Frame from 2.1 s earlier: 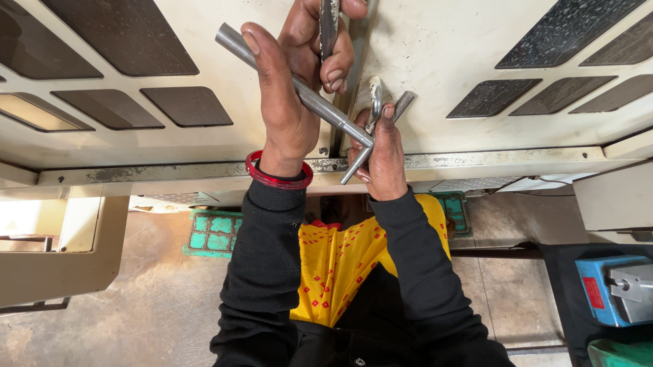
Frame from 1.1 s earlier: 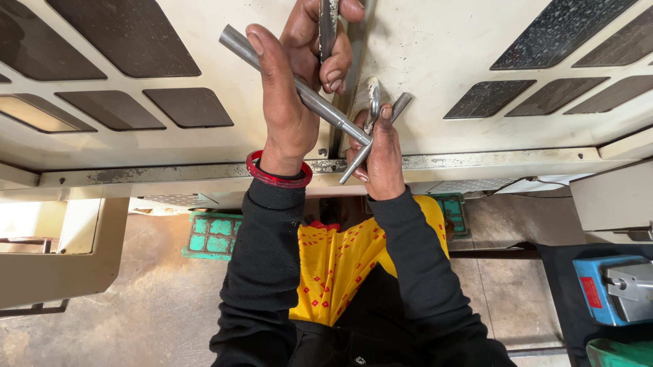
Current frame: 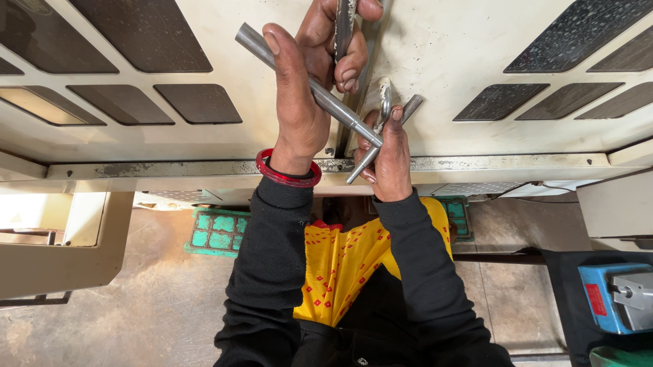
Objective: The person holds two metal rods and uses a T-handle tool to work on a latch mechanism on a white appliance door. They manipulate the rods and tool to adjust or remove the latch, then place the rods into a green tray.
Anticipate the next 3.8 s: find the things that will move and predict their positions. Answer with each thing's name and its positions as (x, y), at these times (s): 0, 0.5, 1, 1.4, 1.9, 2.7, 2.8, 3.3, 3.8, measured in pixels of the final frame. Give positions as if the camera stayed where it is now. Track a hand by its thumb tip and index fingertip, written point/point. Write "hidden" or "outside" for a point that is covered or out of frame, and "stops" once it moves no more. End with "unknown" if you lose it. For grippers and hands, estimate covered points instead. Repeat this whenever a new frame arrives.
thick stepped steel rod: (309, 87) (308, 87) (308, 86) (303, 88) (266, 89) (169, 94) (160, 96) (135, 96) (132, 95)
cream sliding machine door with brown windows: (177, 68) (177, 68) (177, 68) (171, 70) (146, 71) (69, 76) (59, 76) (42, 77) (35, 77)
left hand: (255, 49)/(370, 30) (255, 47)/(368, 30) (253, 46)/(367, 30) (254, 40)/(363, 31) (207, 43)/(319, 30) (87, 70)/(203, 31) (76, 73)/(192, 32) (51, 79)/(161, 32) (49, 75)/(158, 30)

